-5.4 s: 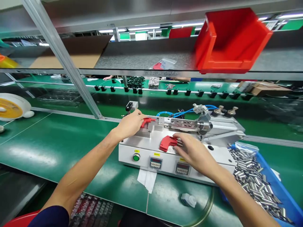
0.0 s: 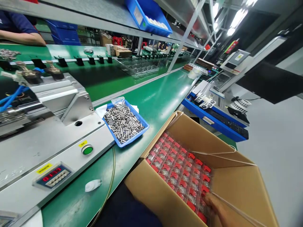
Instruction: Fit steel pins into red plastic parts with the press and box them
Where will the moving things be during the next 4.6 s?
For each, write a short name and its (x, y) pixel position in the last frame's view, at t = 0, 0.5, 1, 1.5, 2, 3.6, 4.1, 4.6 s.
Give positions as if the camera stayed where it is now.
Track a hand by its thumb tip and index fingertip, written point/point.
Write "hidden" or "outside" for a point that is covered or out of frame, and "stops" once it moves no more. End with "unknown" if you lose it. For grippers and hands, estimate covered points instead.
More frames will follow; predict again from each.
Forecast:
red plastic part: hidden (146, 159) (103, 187) (41, 226) (32, 225) outside outside outside
small white glue bottle: (93, 185) (93, 185) (93, 185) (89, 180) (89, 186) (77, 179) stops

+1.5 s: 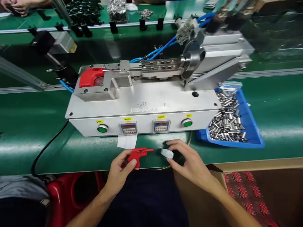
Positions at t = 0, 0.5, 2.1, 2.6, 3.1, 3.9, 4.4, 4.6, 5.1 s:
red plastic part: (90, 77) (90, 77) (90, 77) (85, 70) (74, 135) (127, 156) stops
red plastic part: (138, 156) (140, 154) (104, 143) (97, 144) (96, 143) (100, 66) (100, 72) (92, 76) (92, 76)
small white glue bottle: (167, 153) (172, 162) (166, 148) stops
left hand: (135, 158)/(136, 153) (139, 157)/(140, 153) (99, 144)/(100, 136) (96, 143)/(95, 135) (92, 144)/(92, 137) (90, 68)/(91, 68) (99, 73)/(94, 70) (98, 98)/(90, 78) (92, 119)/(82, 101)
right hand: (170, 153)/(170, 152) (169, 159)/(170, 161) (172, 145)/(167, 138) (95, 67)/(93, 70) (80, 119)/(76, 123) unknown

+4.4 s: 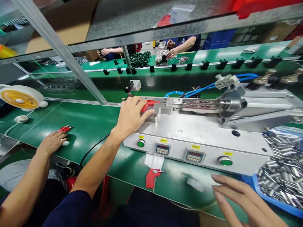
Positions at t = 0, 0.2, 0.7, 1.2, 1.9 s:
red plastic part: (148, 105) (142, 107) stops
steel pin: hidden hidden hidden (288, 156) (154, 102)
left hand: (151, 108)/(145, 103) (146, 124)/(143, 109) (134, 137)/(133, 122) (132, 134)/(131, 124) (128, 130)/(131, 123)
right hand: (219, 192)/(212, 190) (275, 185)/(266, 179) (257, 160)/(252, 160) (280, 159)/(282, 151) (158, 102)/(155, 104)

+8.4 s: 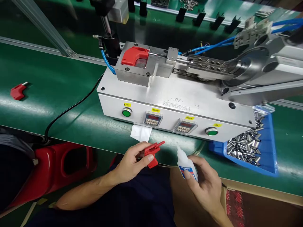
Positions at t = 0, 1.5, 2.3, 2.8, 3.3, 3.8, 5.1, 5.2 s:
red plastic part: (134, 55) (134, 55) (134, 55) (134, 55) (134, 55) (134, 55) (175, 95) (176, 95)
red plastic part: (152, 153) (153, 156) (140, 152) (127, 140) (129, 140) (129, 134) (123, 120) (122, 86)
small white glue bottle: (187, 166) (183, 169) (176, 150) (179, 148) stops
steel pin: (152, 54) (152, 54) (152, 54) (152, 54) (152, 54) (152, 54) (193, 95) (195, 95)
steel pin: hidden hidden hidden hidden (273, 145) (174, 42) (163, 55) (163, 55)
left hand: (154, 155)/(157, 151) (155, 158)/(159, 152) (142, 151)/(142, 142) (134, 140)/(129, 131) (134, 141)/(132, 134) (132, 134)/(134, 128) (124, 120)/(124, 111) (124, 90)/(124, 79)
right hand: (184, 165)/(184, 162) (182, 167)/(182, 167) (176, 154)/(175, 148) (240, 153)/(234, 151) (289, 157)/(268, 147) (179, 34)/(172, 35) (182, 95)/(178, 88) (184, 97)/(180, 89)

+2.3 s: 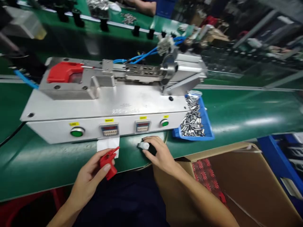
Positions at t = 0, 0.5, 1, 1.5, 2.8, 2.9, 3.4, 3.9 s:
red plastic part: (64, 71) (64, 71) (64, 71) (64, 71) (121, 98) (121, 97) (124, 99) (124, 99)
red plastic part: (108, 163) (92, 155) (95, 155) (91, 149) (63, 139) (39, 104) (70, 62) (58, 63)
steel pin: (88, 67) (88, 67) (88, 67) (88, 67) (139, 94) (139, 94) (142, 96) (142, 96)
steel pin: hidden hidden (197, 117) (103, 50) (101, 62) stops
left hand: (109, 161)/(110, 151) (100, 152)/(96, 145) (101, 154)/(100, 147) (96, 147)/(98, 140) (69, 137)/(63, 128) (50, 106)/(39, 95) (72, 65)/(67, 66) (67, 119)/(70, 111)
right hand: (145, 149)/(142, 144) (189, 129)/(185, 129) (199, 123)/(194, 119) (96, 44)/(91, 45) (126, 97)/(120, 91) (127, 98)/(120, 92) (164, 118)/(161, 119) (163, 117)/(162, 113)

